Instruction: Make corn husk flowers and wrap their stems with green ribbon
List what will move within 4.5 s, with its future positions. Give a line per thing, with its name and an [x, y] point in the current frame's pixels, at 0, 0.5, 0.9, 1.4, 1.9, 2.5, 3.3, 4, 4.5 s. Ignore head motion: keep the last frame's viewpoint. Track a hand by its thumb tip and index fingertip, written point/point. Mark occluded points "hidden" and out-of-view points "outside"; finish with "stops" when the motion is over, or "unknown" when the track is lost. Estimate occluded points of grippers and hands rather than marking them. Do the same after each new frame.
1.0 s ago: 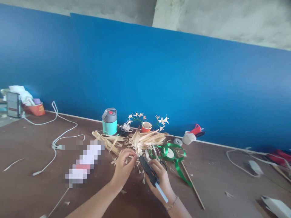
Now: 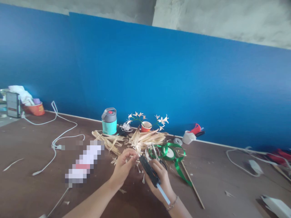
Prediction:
black hot glue gun: [149, 171] [149, 170] [173, 162] [179, 170] [188, 179] stops
corn husk flower with thin stem: [137, 153] [138, 152] [134, 146] [126, 141] [125, 140] [126, 141] [131, 146] stops
small corn husk petal piece: hidden hidden hidden hidden hidden [127, 165] [134, 145] stops
left hand: [137, 155]/[138, 159] [137, 154]/[137, 158] [133, 152]/[133, 153] [126, 146]/[126, 146] [125, 145]/[125, 146] [126, 146]/[125, 147] [131, 148]/[129, 153] [132, 147]/[131, 152] [134, 148]/[132, 154]
right hand: [147, 173]/[145, 173] [148, 173]/[147, 173] [176, 171]/[176, 164] [174, 164]/[172, 165] [131, 164]/[125, 163] [132, 166]/[128, 166] [137, 146]/[135, 146] [139, 144]/[136, 145] [137, 146]/[134, 146]

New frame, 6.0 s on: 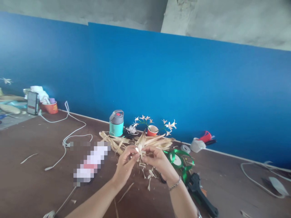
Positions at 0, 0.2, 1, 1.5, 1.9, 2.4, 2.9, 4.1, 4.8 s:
right hand: [142, 157]/[141, 152] [142, 156]/[143, 153] [141, 156]/[143, 156] [143, 157]/[143, 156] [143, 157]/[143, 156] [142, 157]/[142, 156] [139, 156]/[141, 156] [145, 155]/[144, 154] [145, 152]/[144, 152]

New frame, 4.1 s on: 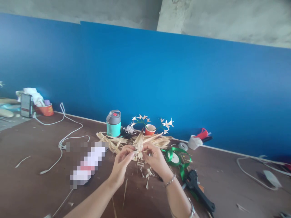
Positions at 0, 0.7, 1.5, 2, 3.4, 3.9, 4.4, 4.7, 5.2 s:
left hand: [134, 153]/[133, 159] [137, 153]/[138, 159] [138, 155]/[137, 158] [135, 153]/[135, 150] [133, 153]/[134, 154] [133, 153]/[133, 154] [133, 154]/[133, 157] [131, 153]/[132, 154] [133, 154]/[133, 157]
right hand: [142, 155]/[141, 153] [143, 151]/[141, 151] [140, 153]/[139, 154] [137, 152]/[139, 154] [140, 154]/[136, 154] [140, 155]/[136, 155] [140, 156]/[136, 155] [141, 153]/[136, 152] [145, 148]/[143, 148]

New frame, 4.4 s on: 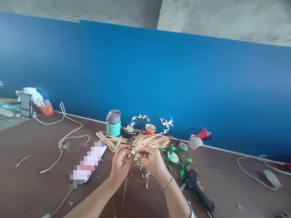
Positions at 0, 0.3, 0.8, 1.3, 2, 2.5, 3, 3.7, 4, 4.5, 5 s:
left hand: [132, 153]/[133, 156] [131, 152]/[131, 154] [133, 154]/[133, 156] [132, 154]/[133, 155] [136, 155]/[136, 155] [134, 156]/[134, 160] [135, 156]/[136, 159] [136, 159]/[138, 160] [139, 161]/[140, 162] [133, 154]/[135, 158] [131, 153]/[133, 154]
right hand: [140, 156]/[136, 155] [141, 153]/[136, 152] [144, 147]/[143, 147] [139, 156]/[141, 159] [141, 157]/[141, 160] [141, 157]/[142, 160] [140, 155]/[141, 158] [141, 155]/[144, 158] [140, 153]/[140, 155] [143, 150]/[143, 151] [137, 153]/[135, 156]

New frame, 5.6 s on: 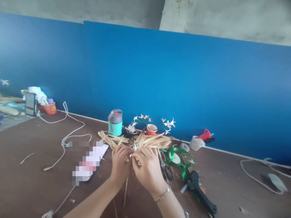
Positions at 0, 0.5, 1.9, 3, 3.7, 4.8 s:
corn husk flower with thin stem: [134, 150] [133, 149] [135, 151] [134, 153] [137, 155] [136, 154]
left hand: [132, 155]/[134, 156] [132, 152]/[131, 157] [133, 153]/[132, 150] [133, 153]/[132, 156] [137, 157]/[137, 161] [135, 155]/[135, 158]
right hand: [136, 157]/[133, 161] [135, 153]/[137, 160] [139, 154]/[140, 157] [137, 156]/[140, 160] [140, 154]/[141, 157] [141, 155]/[142, 159]

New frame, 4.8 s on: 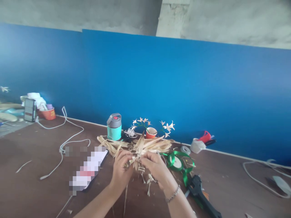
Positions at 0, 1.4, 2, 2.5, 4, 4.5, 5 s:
right hand: [140, 160]/[142, 164] [136, 164]/[137, 169] [137, 161]/[138, 163] [138, 157]/[140, 161] [139, 158]/[140, 162] [139, 164]/[142, 168] [140, 160]/[140, 165]

